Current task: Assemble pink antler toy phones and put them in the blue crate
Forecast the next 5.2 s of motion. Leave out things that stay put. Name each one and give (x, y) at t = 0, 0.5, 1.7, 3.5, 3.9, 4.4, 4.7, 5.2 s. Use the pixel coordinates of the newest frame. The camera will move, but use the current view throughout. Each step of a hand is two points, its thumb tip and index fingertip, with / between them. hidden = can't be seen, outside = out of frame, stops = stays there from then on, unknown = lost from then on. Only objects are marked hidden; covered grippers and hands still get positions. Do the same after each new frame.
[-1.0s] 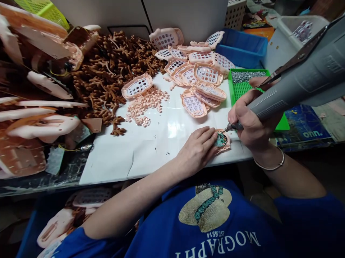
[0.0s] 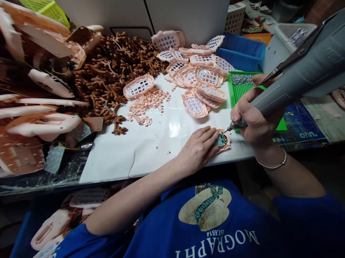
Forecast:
gray electric screwdriver: (291, 85) (293, 83) (339, 65) (293, 59) stops
pink phone shell with circuit board: (218, 141) (218, 141) (218, 140) (203, 140) (201, 140) (199, 146) (199, 146) (197, 149)
left hand: (219, 148)/(222, 135) (221, 151)/(221, 135) (222, 145)/(221, 134) (210, 146)/(205, 128) (205, 149)/(208, 131) (210, 156)/(208, 134) (210, 157)/(208, 135) (204, 155)/(208, 136)
right hand: (239, 105)/(254, 81) (244, 101)/(259, 75) (272, 89)/(296, 60) (226, 142)/(226, 136) (211, 143)/(208, 141) (209, 147)/(208, 143) (209, 147)/(208, 146) (205, 148)/(207, 148)

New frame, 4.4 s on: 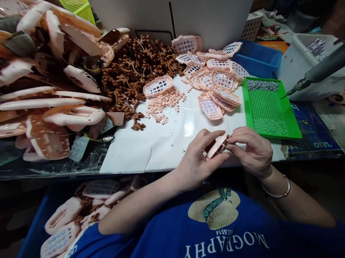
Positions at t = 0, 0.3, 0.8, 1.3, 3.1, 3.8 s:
pink phone shell with circuit board: (217, 145) (217, 145) (215, 147) (215, 146) (224, 147) (217, 151)
left hand: (228, 155)/(228, 134) (229, 156)/(227, 136) (222, 154)/(229, 136) (222, 150)/(227, 136) (227, 157)/(225, 160) (229, 154)/(226, 155)
right hand: (226, 147)/(228, 143) (226, 147)/(228, 146) (223, 147)/(226, 147) (224, 149)/(225, 148) outside unknown

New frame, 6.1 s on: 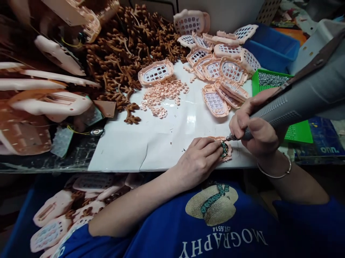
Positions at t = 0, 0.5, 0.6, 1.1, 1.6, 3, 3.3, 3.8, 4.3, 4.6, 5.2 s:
pink phone shell with circuit board: (218, 150) (224, 147) (220, 149) (217, 149) (213, 150) (218, 153) (224, 153) (227, 150) (221, 144) stops
brown plastic antler: hidden hidden hidden hidden hidden (218, 116) (234, 132) (228, 155) (235, 132) stops
brown plastic antler: hidden hidden hidden hidden hidden (228, 116) (230, 143) (238, 160) (237, 147) stops
left hand: (223, 160)/(225, 151) (225, 149)/(226, 141) (218, 135)/(220, 128) (195, 107)/(206, 100) (147, 55)/(150, 55) (207, 128)/(211, 123) (215, 149)/(230, 145) (221, 157)/(239, 153) (220, 157)/(224, 142) stops
right hand: (247, 120)/(254, 96) outside outside (257, 142)/(273, 127) (234, 147)/(229, 142) (241, 141)/(235, 134) (256, 135)/(251, 129) (240, 158)/(231, 157) (239, 143)/(234, 145) (236, 143)/(235, 146) (233, 135)/(229, 130)

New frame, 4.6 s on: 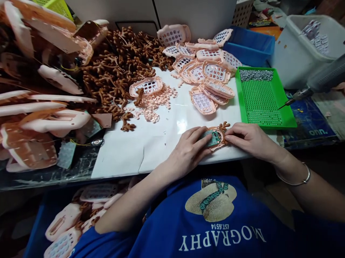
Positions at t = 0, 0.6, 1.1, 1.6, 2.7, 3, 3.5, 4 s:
pink phone shell with circuit board: (212, 139) (212, 139) (212, 140) (182, 128) (220, 84) (221, 80) (216, 126) (215, 130)
pink keypad shell: (219, 89) (219, 89) (219, 89) (219, 89) (219, 89) (219, 89) (214, 132) (213, 135)
brown plastic antler: (224, 126) (223, 128) (223, 127) (191, 99) (204, 76) (205, 67) (196, 111) (196, 112)
brown plastic antler: (227, 141) (226, 141) (226, 141) (201, 105) (203, 82) (204, 75) (194, 117) (194, 123)
left hand: (211, 152)/(214, 137) (210, 152)/(213, 137) (212, 156)/(212, 138) (190, 137)/(178, 112) (207, 120)/(209, 110) (204, 115)/(195, 100) (211, 135)/(210, 117) (213, 142)/(210, 119)
right hand: (226, 136)/(225, 140) (222, 129)/(218, 126) (223, 129)/(219, 125) (212, 133)/(208, 109) (217, 98)/(209, 73) (218, 98)/(212, 69) (216, 145)/(210, 108) (215, 151)/(206, 115)

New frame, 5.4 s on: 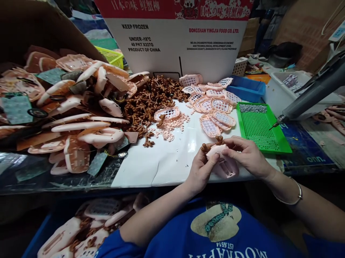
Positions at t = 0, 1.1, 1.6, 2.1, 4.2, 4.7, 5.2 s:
gray electric screwdriver: (315, 95) (315, 95) (315, 95) (344, 76) hidden (328, 86) (310, 90)
pink phone shell with circuit board: (222, 160) (217, 158) (215, 160) (223, 191) (232, 159) stops
brown plastic antler: (205, 148) (201, 148) (200, 152) (221, 166) (228, 137) stops
brown plastic antler: (219, 140) (218, 143) (216, 145) (237, 172) (239, 141) (242, 139) (241, 139)
left hand: (218, 154)/(218, 146) (213, 157)/(214, 148) (218, 160)/(215, 146) (229, 190)/(235, 183) (239, 147)/(234, 144) stops
right hand: (221, 150)/(220, 146) (222, 156)/(219, 145) (219, 154)/(218, 148) (288, 108)/(289, 93) unknown

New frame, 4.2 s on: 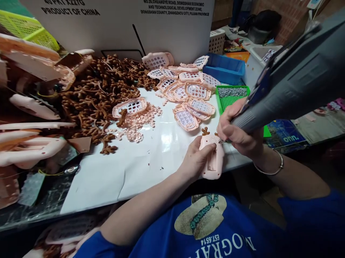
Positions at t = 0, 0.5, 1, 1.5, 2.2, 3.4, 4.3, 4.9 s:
gray electric screwdriver: hidden (321, 57) (292, 66) (307, 67) (262, 93) (298, 70) hidden hidden
pink phone shell with circuit board: (211, 156) (213, 155) (213, 155) (215, 155) (214, 157) (209, 145) (204, 141) (206, 141)
brown plastic antler: (205, 131) (207, 130) (206, 130) (208, 131) (207, 132) (202, 120) (195, 120) (197, 120)
brown plastic antler: (217, 135) (221, 132) (220, 132) (221, 132) hidden (218, 121) (208, 120) (211, 119)
left hand: (218, 143)/(213, 138) (220, 143)/(215, 139) (219, 142)/(214, 137) (220, 146)/(217, 140) (218, 148)/(215, 141) (215, 153)/(215, 141) (210, 144)/(208, 133) (212, 142)/(210, 134)

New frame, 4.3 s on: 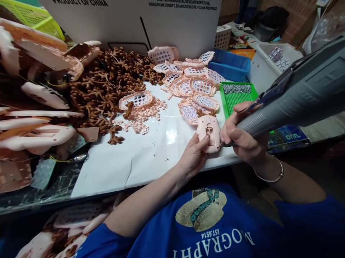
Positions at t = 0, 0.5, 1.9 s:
gray electric screwdriver: (294, 100) (333, 67) hidden
right hand: (226, 133)/(229, 122) (256, 101)/(264, 84) unknown

